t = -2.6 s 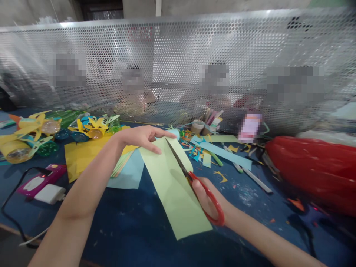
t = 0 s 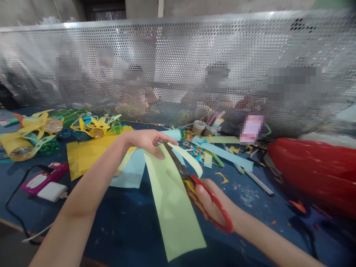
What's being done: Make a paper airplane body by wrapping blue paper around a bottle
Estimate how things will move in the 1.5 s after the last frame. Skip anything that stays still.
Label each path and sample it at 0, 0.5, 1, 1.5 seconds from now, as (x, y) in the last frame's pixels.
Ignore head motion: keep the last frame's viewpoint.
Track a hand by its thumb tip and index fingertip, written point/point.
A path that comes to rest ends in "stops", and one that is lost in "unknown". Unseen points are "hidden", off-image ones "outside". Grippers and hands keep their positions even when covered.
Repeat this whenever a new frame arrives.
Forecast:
red and yellow handled scissors: (197, 188) (213, 184) (228, 182) (241, 179)
wide light green paper sheet: (173, 202) (164, 203) (166, 206) (156, 197)
narrow curled light green paper strip: (192, 161) (193, 167) (195, 171) (191, 175)
left hand: (163, 160)/(178, 146) (161, 163)/(178, 150) (164, 168)/(181, 154) (151, 159)/(170, 144)

